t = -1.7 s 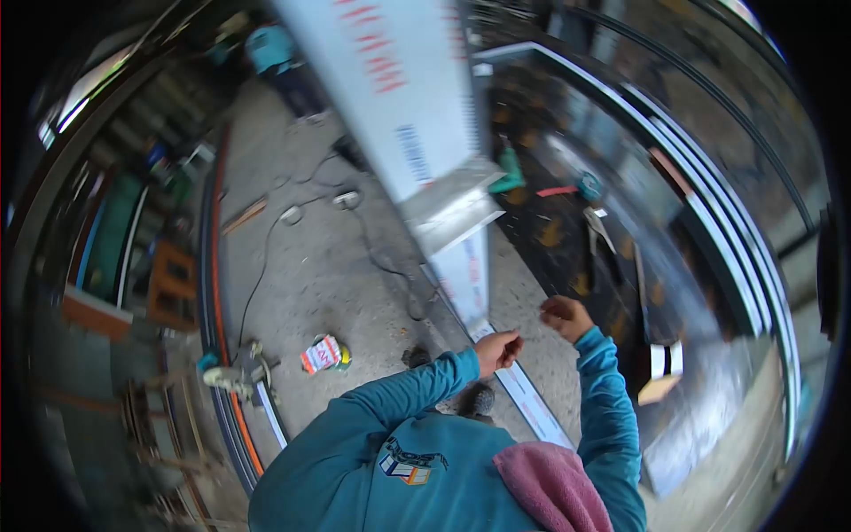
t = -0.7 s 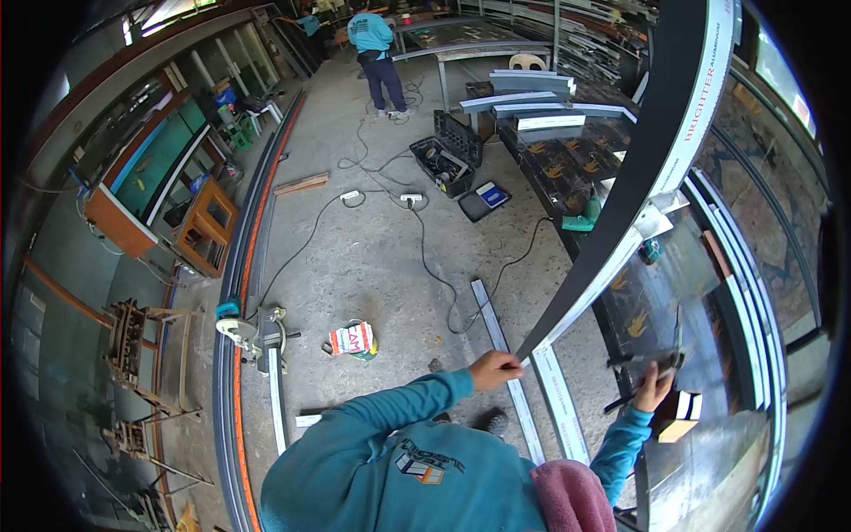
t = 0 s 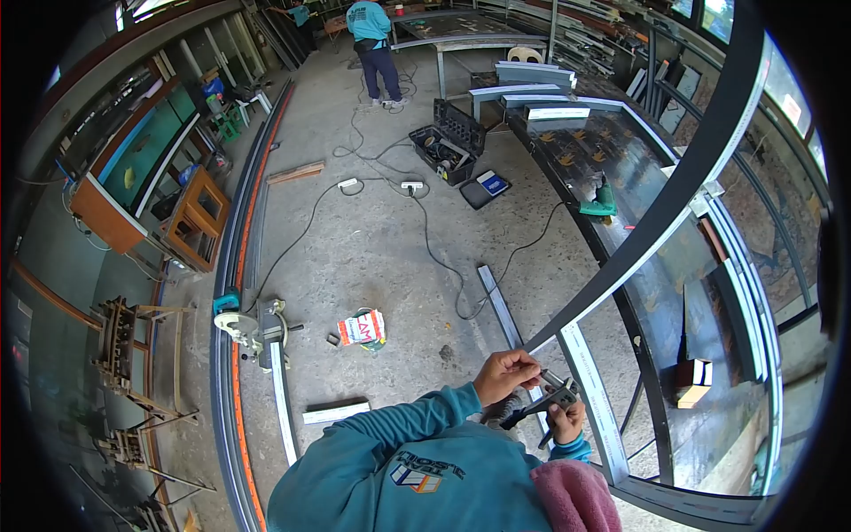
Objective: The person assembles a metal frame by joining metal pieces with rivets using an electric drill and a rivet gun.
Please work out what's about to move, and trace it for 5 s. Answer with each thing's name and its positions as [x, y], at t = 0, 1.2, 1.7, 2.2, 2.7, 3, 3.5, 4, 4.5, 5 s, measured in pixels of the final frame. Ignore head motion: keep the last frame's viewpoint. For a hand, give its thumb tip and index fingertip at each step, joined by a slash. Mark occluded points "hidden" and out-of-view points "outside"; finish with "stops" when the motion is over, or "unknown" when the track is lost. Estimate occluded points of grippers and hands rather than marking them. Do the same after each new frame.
hand rivet gun with black handles: [552, 396] [590, 355] [583, 351] [580, 350] [579, 351] [576, 351] [575, 348] stops
left hand: [536, 372]/[539, 371] [566, 354]/[571, 368] [590, 374]/[573, 377] [587, 395]/[554, 379] [576, 385]/[549, 368] [565, 341]/[554, 308] [567, 337]/[561, 308] [579, 390]/[561, 375] [563, 383]/[559, 374] [566, 381]/[552, 379]
right hand: [553, 407]/[550, 395] [582, 351]/[590, 348] [574, 345]/[584, 341] [573, 347]/[579, 349] [576, 346]/[577, 351] [573, 347]/[579, 348] [569, 342]/[580, 342] [565, 348]/[573, 349] [557, 345]/[562, 353] [557, 345]/[559, 357]

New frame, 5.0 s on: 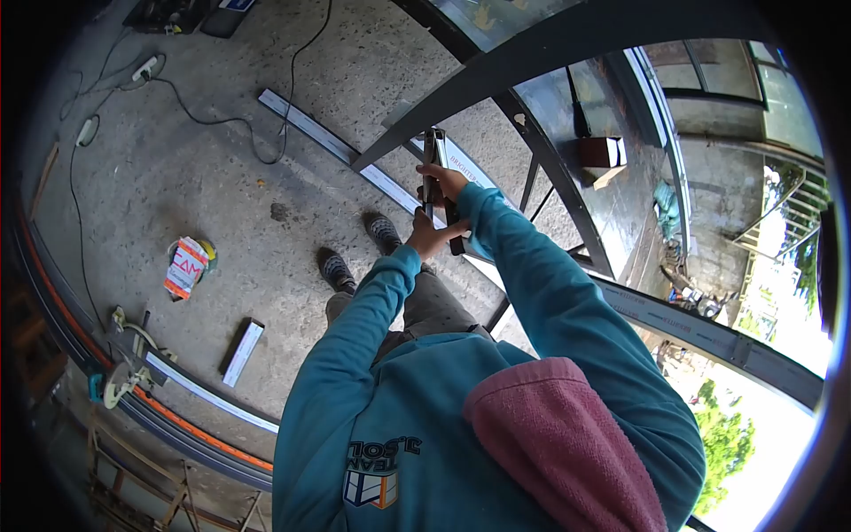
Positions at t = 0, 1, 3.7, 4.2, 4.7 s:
hand rivet gun with black handles: [436, 166] [470, 343] [535, 35] stops
large aluminum frame with printed film: [476, 177] [476, 177] hidden hidden [502, 204]
right hand: [418, 171]/[426, 181] [491, 356]/[489, 359] unknown

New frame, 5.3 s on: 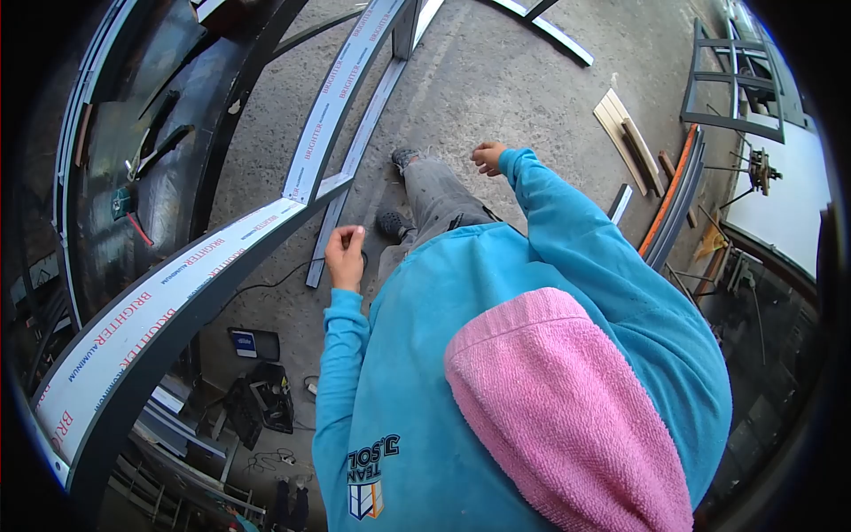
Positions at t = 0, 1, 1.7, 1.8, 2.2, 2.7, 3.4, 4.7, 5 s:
green corded electric drill: [152, 284] [152, 284] [160, 286] [160, 288] [209, 278] [367, 251] outside outside outside
large aluminum frame with printed film: [335, 100] [345, 93] [347, 85] [347, 85] [347, 85] [347, 85] [347, 85] [394, 59] [389, 60]
left hand: [359, 229]/[357, 232] outside [211, 307]/[206, 313] [194, 304]/[188, 311] [179, 295]/[174, 308] [377, 294]/[367, 300] [459, 11]/[428, 5] outside outside
right hand: [471, 156]/[473, 155] outside [463, 99]/[471, 92] [464, 130]/[470, 120] [475, 181]/[479, 170] [386, 242]/[391, 242] outside outside outside

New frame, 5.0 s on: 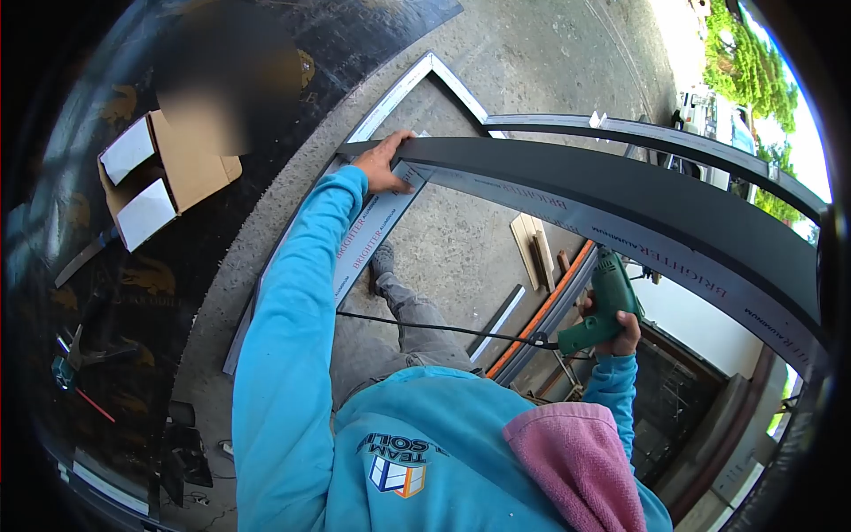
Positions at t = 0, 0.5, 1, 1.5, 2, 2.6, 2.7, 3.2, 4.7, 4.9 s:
green corded electric drill: [608, 299] [478, 241] [455, 227] [450, 224] [446, 218] [451, 208] [452, 207] [457, 197] [474, 326] [473, 355]
large aluminum frame with printed film: [356, 246] [360, 247] [362, 246] [361, 248] [355, 255] [354, 259] [354, 260] [349, 260] [288, 316] [303, 294]
left hand: [408, 190]/[414, 135] [407, 191]/[413, 137] [406, 190]/[415, 137] [406, 192]/[413, 138] [406, 190]/[411, 135] [406, 190]/[414, 136] [407, 189]/[414, 135] [406, 189]/[414, 132] [401, 191]/[394, 159] [407, 192]/[395, 155]
right hand: [619, 313]/[600, 280] [490, 282]/[494, 217] [467, 268]/[475, 207] [461, 265]/[469, 204] [458, 266]/[461, 203] [455, 261]/[460, 196] [454, 261]/[461, 197] [457, 256]/[461, 194] [479, 339]/[481, 288] [483, 362]/[478, 317]

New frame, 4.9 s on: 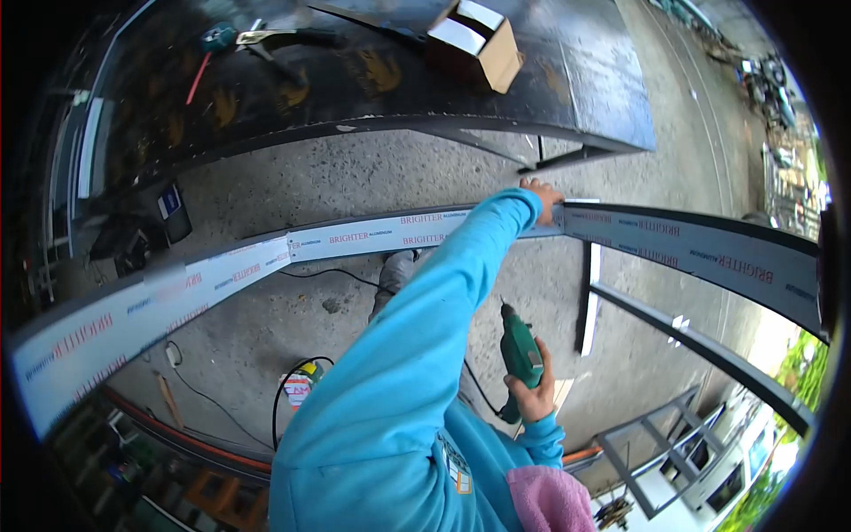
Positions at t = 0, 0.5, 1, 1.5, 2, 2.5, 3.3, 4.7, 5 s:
green corded electric drill: [521, 352] [481, 372] [580, 341] [598, 290] [600, 271] [595, 264] [589, 268] [588, 248] [588, 241]
large aluminum frame with printed film: [399, 234] [422, 310] [513, 240] [521, 216] [509, 214] [485, 218] [446, 228] [416, 219] [406, 215]
left hand: [551, 227]/[562, 201] [486, 258]/[491, 236] [572, 239]/[568, 201] [565, 235]/[569, 201] [561, 226]/[569, 200] [565, 224]/[567, 203] [566, 228]/[563, 205] [545, 231]/[561, 200] [546, 230]/[562, 199]
right hand: [511, 381]/[537, 340] [469, 394]/[500, 355] [565, 368]/[595, 334] [590, 323]/[614, 281] [592, 300]/[614, 261] [586, 287]/[609, 254] [581, 283]/[607, 262] [580, 257]/[604, 235] [580, 246]/[606, 228]

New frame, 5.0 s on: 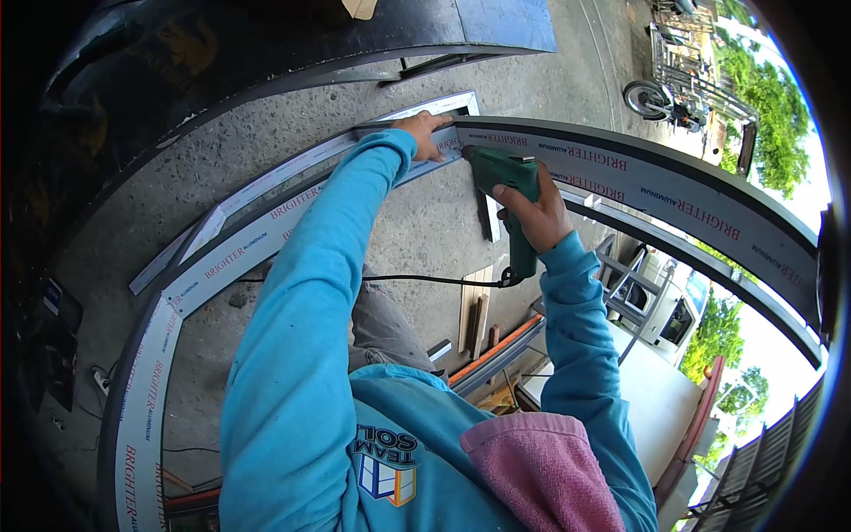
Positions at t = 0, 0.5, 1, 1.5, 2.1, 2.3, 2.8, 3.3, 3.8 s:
green corded electric drill: [505, 180] [504, 177] [501, 166] [488, 131] [521, 243] [514, 277] [430, 370] outside [92, 493]
large aluminum frame with printed film: [277, 223] [272, 225] [275, 225] [271, 230] [297, 232] [300, 249] outside outside outside
left hand: [439, 158]/[448, 118] [441, 156]/[448, 120] [441, 158]/[449, 121] [439, 158]/[448, 123] [438, 158]/[446, 123] [440, 159]/[450, 125] [318, 348]/[296, 339] [317, 453]/[317, 452] [287, 451]/[285, 450]
right hand: [500, 192]/[521, 156] [501, 189]/[518, 159] [496, 176]/[510, 153] [472, 124]/[486, 111] [527, 259]/[530, 230] [515, 292]/[517, 265] [436, 352]/[416, 331] outside [97, 474]/[61, 442]

